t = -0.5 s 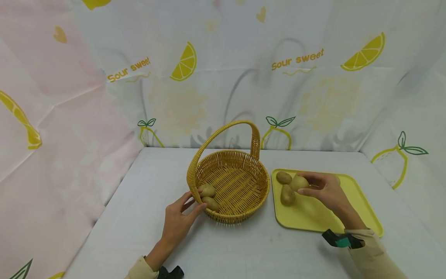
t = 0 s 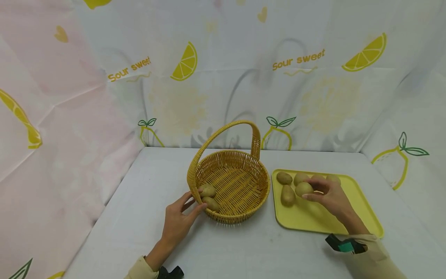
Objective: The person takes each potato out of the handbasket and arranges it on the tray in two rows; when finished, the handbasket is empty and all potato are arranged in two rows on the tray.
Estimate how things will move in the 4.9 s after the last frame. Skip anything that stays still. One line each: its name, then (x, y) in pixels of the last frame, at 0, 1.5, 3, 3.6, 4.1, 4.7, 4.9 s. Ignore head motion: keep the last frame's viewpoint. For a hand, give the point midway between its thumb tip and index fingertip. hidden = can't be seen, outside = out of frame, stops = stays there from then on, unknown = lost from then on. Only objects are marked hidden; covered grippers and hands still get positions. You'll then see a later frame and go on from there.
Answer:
left hand: (199, 198) (199, 198) (193, 192) stops
right hand: (300, 189) (301, 194) (244, 169) (216, 168) (204, 170) (199, 183) (199, 187)

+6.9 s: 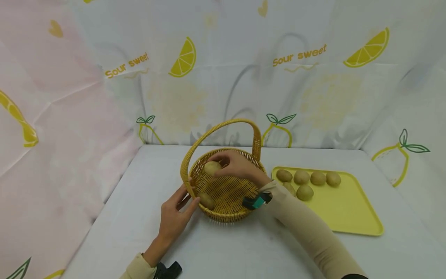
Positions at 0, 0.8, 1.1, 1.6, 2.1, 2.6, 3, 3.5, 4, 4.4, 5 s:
large yellow-brown potato: (213, 168) (229, 169) (235, 170) (248, 171) (260, 172) (273, 171) (284, 172) (296, 175) (308, 177) (315, 179) (321, 183)
right hand: (206, 169) (222, 170) (229, 171) (241, 171) (254, 171) (267, 171) (278, 172) (290, 174) (303, 176) (309, 177) (317, 181)

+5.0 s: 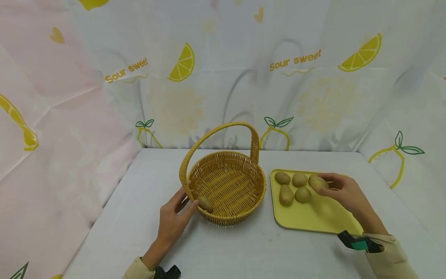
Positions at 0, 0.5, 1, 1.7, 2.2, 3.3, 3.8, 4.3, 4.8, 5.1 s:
large yellow-brown potato: (318, 184) (322, 187) (322, 193) stops
right hand: (314, 183) (317, 186) (317, 191) (316, 193) (304, 175) (248, 167) (234, 168) (222, 171) (212, 177) (207, 184)

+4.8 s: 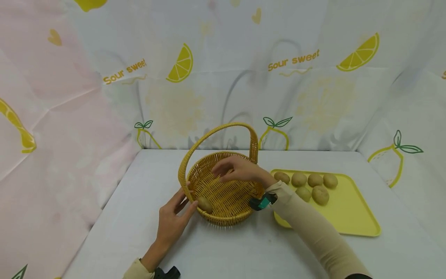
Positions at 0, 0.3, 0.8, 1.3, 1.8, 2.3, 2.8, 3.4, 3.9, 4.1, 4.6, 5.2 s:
oval yellow-brown potato: (205, 205) (205, 205) (205, 205) (205, 205) (211, 208) (211, 204) (213, 202) (211, 191) (217, 181) (219, 180) (225, 175) (232, 171)
right hand: (212, 178) (206, 185) (202, 192) (200, 202) (205, 209) (206, 207) (207, 204) (206, 194) (208, 184) (210, 184) (214, 177) (223, 174)

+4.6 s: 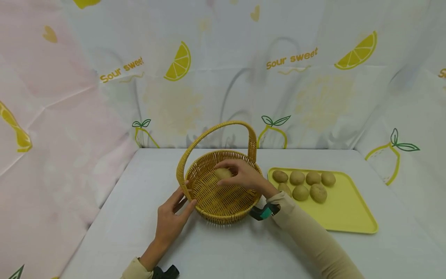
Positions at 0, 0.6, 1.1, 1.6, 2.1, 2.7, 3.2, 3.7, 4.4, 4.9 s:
oval yellow-brown potato: (223, 174) (231, 170) (239, 170) (250, 169) (264, 170) (281, 170) (294, 172) (306, 174) (320, 178) (330, 181)
right hand: (213, 176) (221, 173) (229, 172) (241, 171) (256, 171) (273, 171) (285, 172) (297, 174) (312, 177) (323, 180)

